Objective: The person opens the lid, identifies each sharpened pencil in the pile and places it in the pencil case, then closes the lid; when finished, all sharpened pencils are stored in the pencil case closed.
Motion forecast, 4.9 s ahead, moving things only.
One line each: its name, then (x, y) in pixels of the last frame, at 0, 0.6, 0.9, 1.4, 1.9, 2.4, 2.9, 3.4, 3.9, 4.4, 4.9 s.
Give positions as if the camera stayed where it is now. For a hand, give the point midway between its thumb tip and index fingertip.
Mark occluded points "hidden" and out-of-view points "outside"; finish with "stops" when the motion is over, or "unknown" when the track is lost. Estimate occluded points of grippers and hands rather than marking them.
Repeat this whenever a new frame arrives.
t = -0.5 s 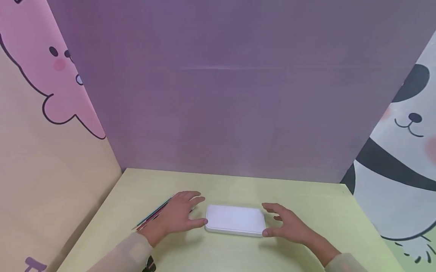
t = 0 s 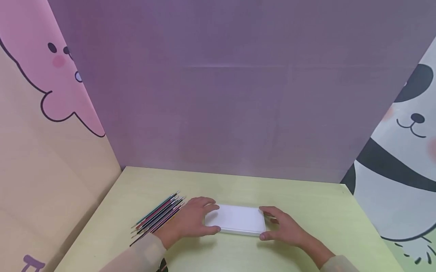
left hand: (228, 215) (239, 225) (241, 226) (242, 222) (243, 219) (243, 222) (242, 221) (241, 223) (240, 222) (239, 222) (226, 214)

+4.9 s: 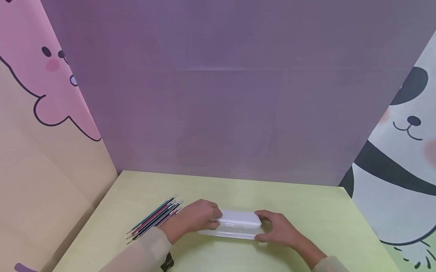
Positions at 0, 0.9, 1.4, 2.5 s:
left hand: (223, 219) (216, 192) (217, 187) (216, 184)

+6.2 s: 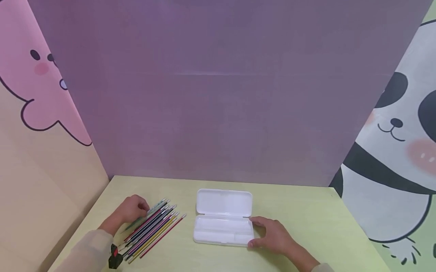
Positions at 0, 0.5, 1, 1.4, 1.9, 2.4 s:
teal pencil: (146, 214) (181, 206) (215, 213) (225, 220) (226, 228) (226, 229)
left hand: (159, 209) (193, 204) (225, 210) (234, 217) (232, 224) (232, 224)

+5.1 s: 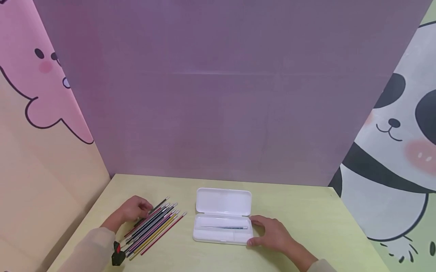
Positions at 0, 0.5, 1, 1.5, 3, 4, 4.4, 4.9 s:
dark green pencil: (149, 214) (148, 215) (146, 210) (178, 205) (223, 225) stops
left hand: (161, 209) (162, 209) (161, 205) (190, 201) (229, 222) (227, 219) (211, 210) (180, 204)

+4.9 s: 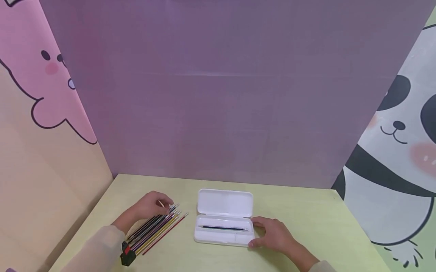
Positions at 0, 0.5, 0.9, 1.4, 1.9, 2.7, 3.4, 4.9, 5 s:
red striped pencil: (144, 224) (144, 224) (144, 224) (144, 224) (147, 220) (156, 212) (205, 207) (224, 227) (224, 227)
left hand: (182, 205) (166, 210) (164, 212) (163, 212) (164, 211) (174, 204) (220, 203) (233, 222) (232, 222)

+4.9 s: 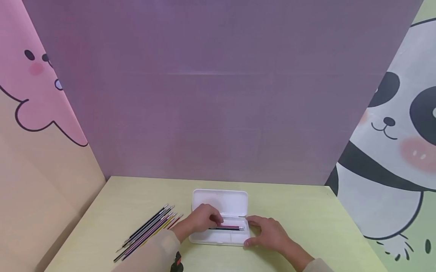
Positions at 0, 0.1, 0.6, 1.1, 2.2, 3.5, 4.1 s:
left hand: (228, 221) (227, 221) (226, 221) (220, 217) (163, 211) (162, 214) (159, 212)

